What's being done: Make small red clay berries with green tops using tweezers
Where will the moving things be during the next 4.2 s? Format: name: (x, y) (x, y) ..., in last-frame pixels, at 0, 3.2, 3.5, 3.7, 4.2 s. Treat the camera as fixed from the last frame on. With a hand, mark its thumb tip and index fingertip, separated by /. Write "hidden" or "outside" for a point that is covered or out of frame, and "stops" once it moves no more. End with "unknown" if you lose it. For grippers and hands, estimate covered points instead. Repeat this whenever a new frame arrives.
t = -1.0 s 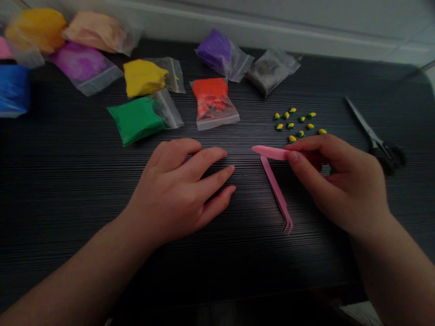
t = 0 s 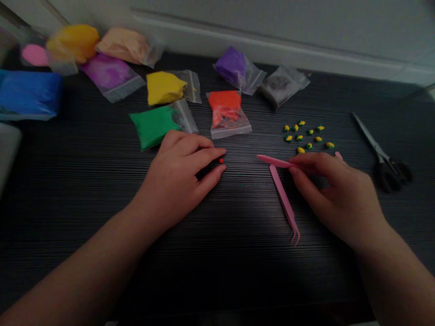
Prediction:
small red clay ball: (222, 161) (217, 156) stops
pink plastic clay knife: (288, 165) (282, 172) stops

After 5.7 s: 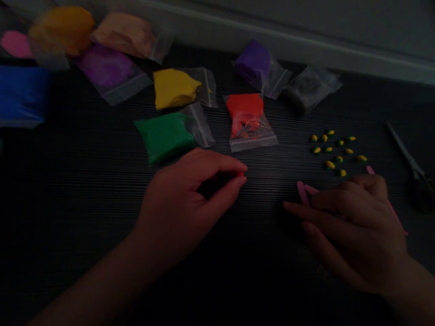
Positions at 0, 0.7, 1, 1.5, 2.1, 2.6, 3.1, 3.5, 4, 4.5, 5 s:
right hand: (304, 222)/(290, 208) (303, 218)/(292, 205) (296, 225)/(281, 208) (294, 228)/(282, 210) (292, 225)/(281, 208) (301, 219)/(290, 200) (294, 224)/(280, 205) (298, 222)/(284, 200) (288, 236)/(273, 208) (280, 241)/(264, 211) (278, 243)/(263, 212)

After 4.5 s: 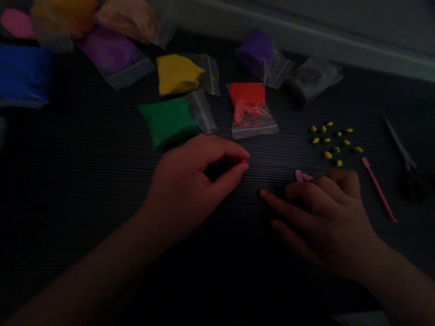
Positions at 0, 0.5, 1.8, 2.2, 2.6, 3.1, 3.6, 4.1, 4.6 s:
pink plastic clay knife: (308, 177) (308, 177) (308, 177) (308, 177) (308, 177) (320, 182) (312, 177) (278, 190) (274, 190)
right hand: (277, 225)/(263, 197) (276, 226)/(262, 198) (275, 228)/(261, 195) (275, 229)/(262, 197) (279, 226)/(268, 192) (333, 195)/(327, 184) (321, 190)/(313, 178) (293, 198)/(282, 187) (292, 198)/(281, 188)

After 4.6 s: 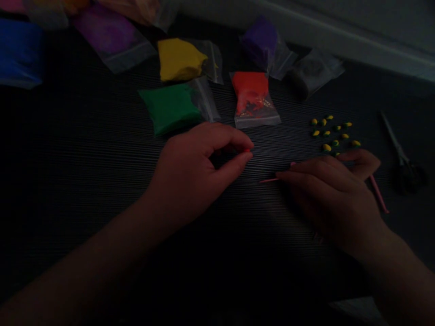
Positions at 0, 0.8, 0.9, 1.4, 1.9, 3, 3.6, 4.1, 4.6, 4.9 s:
small red clay ball: (248, 150) (248, 150) (248, 151) (259, 163) (280, 183) (279, 177) (276, 177) (283, 176) (277, 169) (278, 172)
pink plastic clay knife: (275, 180) (312, 164) (310, 167) (321, 172) (331, 193) (322, 187) (319, 185) (321, 183) (316, 183) (314, 182)
left hand: (247, 154)/(248, 148) (247, 155)/(248, 147) (246, 154)/(248, 147) (260, 169)/(261, 161) (285, 193)/(281, 179) (281, 185)/(284, 174) (278, 187)/(283, 170) (281, 182)/(285, 174) (279, 175)/(278, 166) (280, 176)/(276, 163)
right hand: (292, 188)/(281, 178) (318, 181)/(312, 164) (317, 183)/(311, 166) (322, 187)/(314, 168) (326, 205)/(321, 184) (316, 201)/(313, 180) (315, 199)/(310, 179) (314, 199)/(310, 178) (311, 198)/(306, 180) (310, 197)/(304, 178)

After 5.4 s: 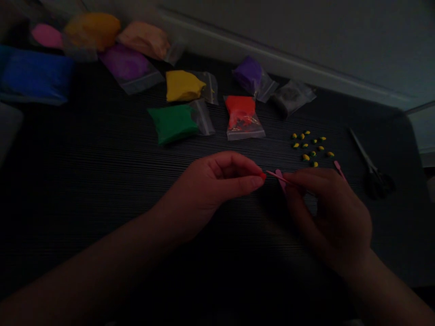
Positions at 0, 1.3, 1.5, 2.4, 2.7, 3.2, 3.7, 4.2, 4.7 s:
small red clay ball: (263, 177) (263, 176) (263, 175) (260, 164) hidden hidden hidden hidden hidden
pink plastic clay knife: (284, 180) (280, 179) (284, 178) (320, 198) (323, 200) stops
pink curved tweezers: (283, 184) (283, 184) (283, 184) (283, 184) (292, 206) hidden hidden hidden hidden
left hand: (265, 181)/(261, 175) (265, 180)/(263, 173) (265, 180)/(261, 174) (261, 168)/(263, 154) unknown
right hand: (290, 197)/(283, 179) (290, 197)/(281, 178) (291, 195)/(285, 176) (300, 217)/(296, 203) (292, 208)/(290, 210) unknown

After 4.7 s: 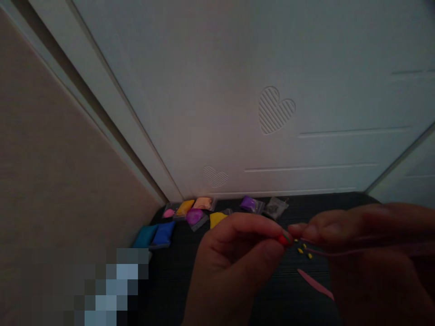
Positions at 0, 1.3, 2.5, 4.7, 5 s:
small red clay ball: (283, 241) (272, 222) (286, 234) (287, 237) (267, 216)
pink curved tweezers: (377, 248) (369, 214) (369, 235) (367, 232) (371, 221)
left hand: (286, 244)/(278, 233) (274, 227)/(266, 216) (290, 238)/(281, 228) (291, 238)/(281, 227) (265, 220)/(262, 210)
right hand: (363, 259)/(346, 227) (334, 222)/(332, 204) (347, 251)/(334, 224) (349, 250)/(372, 226) (348, 232)/(352, 205)

